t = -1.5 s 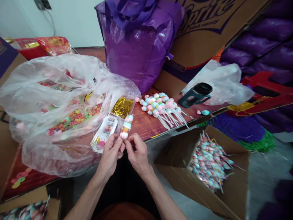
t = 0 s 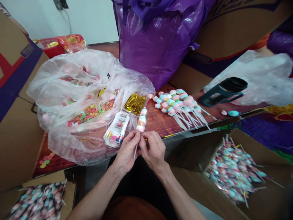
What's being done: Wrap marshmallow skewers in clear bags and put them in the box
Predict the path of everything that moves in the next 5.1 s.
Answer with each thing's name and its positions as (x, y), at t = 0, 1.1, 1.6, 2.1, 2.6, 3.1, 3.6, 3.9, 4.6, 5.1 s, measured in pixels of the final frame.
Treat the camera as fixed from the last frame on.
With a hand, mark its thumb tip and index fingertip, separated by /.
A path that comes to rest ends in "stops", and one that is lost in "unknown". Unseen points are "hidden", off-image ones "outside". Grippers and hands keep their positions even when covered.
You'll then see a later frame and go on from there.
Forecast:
wrapped marshmallow skewer: (142, 122) (183, 153) hidden hidden hidden hidden hidden hidden hidden hidden
gold twist tie: (141, 134) (188, 171) hidden hidden hidden hidden hidden hidden hidden hidden
clear printed candy bag: hidden hidden hidden (122, 128) (147, 133) (148, 132) (148, 123) (142, 120) (145, 123) (147, 127)
marshmallow skewer: hidden hidden hidden hidden hidden hidden hidden hidden (166, 132) (157, 134)
left hand: (141, 133)/(141, 136) (192, 170)/(189, 170) (147, 140)/(150, 138) (123, 125)/(122, 127) (145, 133)/(146, 140) (147, 125)/(142, 132) (143, 117)/(134, 123) (136, 115)/(130, 120) (139, 117)/(133, 120) (142, 119)/(138, 120)
right hand: (142, 138)/(139, 140) (194, 177)/(186, 172) (228, 174)/(222, 174) (144, 145)/(141, 143) (150, 136)/(149, 139) (158, 130)/(159, 143) (174, 113)/(170, 120) (182, 110)/(181, 112) (185, 144)/(181, 144) (173, 145)/(170, 147)

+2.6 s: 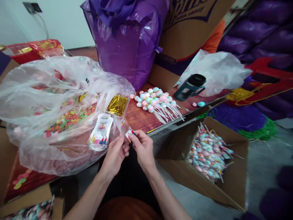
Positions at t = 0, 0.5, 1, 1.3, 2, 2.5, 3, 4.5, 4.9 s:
clear printed candy bag: (127, 132) (127, 131) (127, 122) (122, 120) (124, 123) (126, 126) (126, 127) (127, 126) (124, 125)
marshmallow skewer: hidden hidden hidden hidden (144, 128) (136, 131) (134, 133) (127, 126) (123, 123)
left hand: (123, 132)/(127, 138) (124, 124)/(122, 132) (120, 117)/(114, 124) (116, 116)/(111, 121) (118, 117)/(114, 121) (120, 119)/(119, 121) (128, 124)/(126, 122) (134, 128)/(135, 129) (132, 130)/(134, 133)
right hand: (129, 134)/(129, 138) (136, 127)/(138, 140) (149, 110)/(147, 116) (158, 106)/(158, 108) (159, 137)/(156, 137) (150, 139)/(148, 141) (147, 141)/(142, 144) (138, 137)/(133, 137) (135, 144)/(133, 152)

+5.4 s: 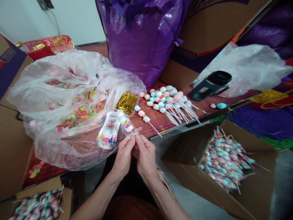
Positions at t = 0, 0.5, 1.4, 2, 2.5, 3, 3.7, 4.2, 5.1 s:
clear printed candy bag: (125, 123) (95, 117) (108, 117) (114, 113) (120, 116) (131, 124) (129, 121) (136, 122) (157, 139)
marshmallow skewer: (125, 123) (95, 117) (108, 117) (114, 113) (120, 116) (131, 124) (129, 121) (136, 122) (157, 139)
gold twist tie: hidden hidden (128, 96) (118, 124) (116, 127) (130, 137) (131, 137) (134, 135) (163, 159)
left hand: (137, 136)/(141, 132) (106, 128)/(105, 131) (111, 128)/(111, 129) (118, 125)/(115, 126) (123, 126)/(121, 127) (129, 137)/(128, 138) (131, 133)/(128, 134) (136, 134)/(137, 134) (127, 151)/(130, 153)
right hand: (136, 135)/(135, 143) (123, 113)/(121, 117) (126, 96)/(128, 101) (126, 114)/(128, 116) (128, 129)/(127, 128) (131, 134)/(131, 137) (138, 137)/(129, 135) (137, 137)/(134, 140) (165, 163)/(163, 163)

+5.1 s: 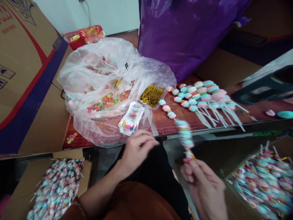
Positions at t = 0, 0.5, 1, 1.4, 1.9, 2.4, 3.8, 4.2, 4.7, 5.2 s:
clear printed candy bag: hidden hidden hidden (134, 117) (142, 119) (155, 126) (152, 112) (159, 117) (159, 121) (162, 123)
marshmallow skewer: (167, 109) (167, 109) (167, 109) (167, 109) (167, 109) (167, 109) (184, 125) (181, 133) (174, 131) (172, 131)
left hand: (151, 139)/(154, 142) (106, 127)/(108, 127) (156, 120)/(153, 119) (131, 118)/(133, 116) (142, 117)/(140, 117) (155, 120)/(150, 122) (144, 107)/(145, 108) (156, 107)/(150, 112) (156, 110)/(153, 113) (163, 113)/(158, 117)
right hand: (192, 161)/(188, 161) (229, 162)/(232, 166) (155, 128)/(150, 129) (155, 98)/(152, 99) (143, 121)/(143, 122) (160, 127)/(160, 134) (196, 142)/(193, 143) (198, 149)/(195, 151) (190, 147)/(184, 149) (187, 147)/(180, 147)

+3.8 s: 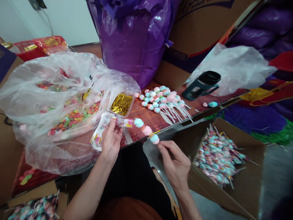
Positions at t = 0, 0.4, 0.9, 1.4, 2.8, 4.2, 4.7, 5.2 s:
clear printed candy bag: (121, 122) (127, 127) (127, 131) (130, 132) (124, 127) (103, 117) (103, 116) (122, 120)
marshmallow skewer: (147, 131) (146, 139) (140, 139) (140, 138) (122, 125) (100, 117) (101, 116) (120, 121)
gold twist tie: hidden hidden hidden hidden hidden hidden (120, 112) (111, 130)
left hand: (113, 118)/(114, 120) (121, 119)/(119, 123) (121, 121)/(122, 124) (128, 123)/(127, 126) (129, 131)/(132, 129) (105, 129)/(106, 131) (104, 127)/(102, 129) (117, 132)/(117, 133)
right hand: (159, 144)/(157, 145) (162, 150)/(160, 152) (156, 150)/(152, 153) (154, 150)/(149, 151) (135, 135)/(135, 134) (126, 107)/(124, 108) (118, 110)/(117, 114) (119, 133)/(120, 139)

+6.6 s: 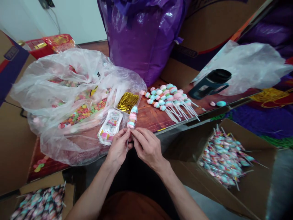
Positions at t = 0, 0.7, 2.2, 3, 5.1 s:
clear printed candy bag: (133, 117) (142, 152) hidden hidden hidden
marshmallow skewer: (133, 117) (143, 151) hidden hidden hidden
gold twist tie: (130, 130) (161, 143) hidden hidden hidden
clear printed candy bag: hidden hidden (117, 125) (181, 149) hidden
left hand: (134, 130)/(131, 131) (153, 130)/(152, 140) (114, 121)/(113, 122) (175, 145)/(172, 151) unknown
right hand: (137, 136)/(129, 131) (162, 141)/(161, 148) (176, 148)/(174, 143) (185, 150)/(182, 154) unknown

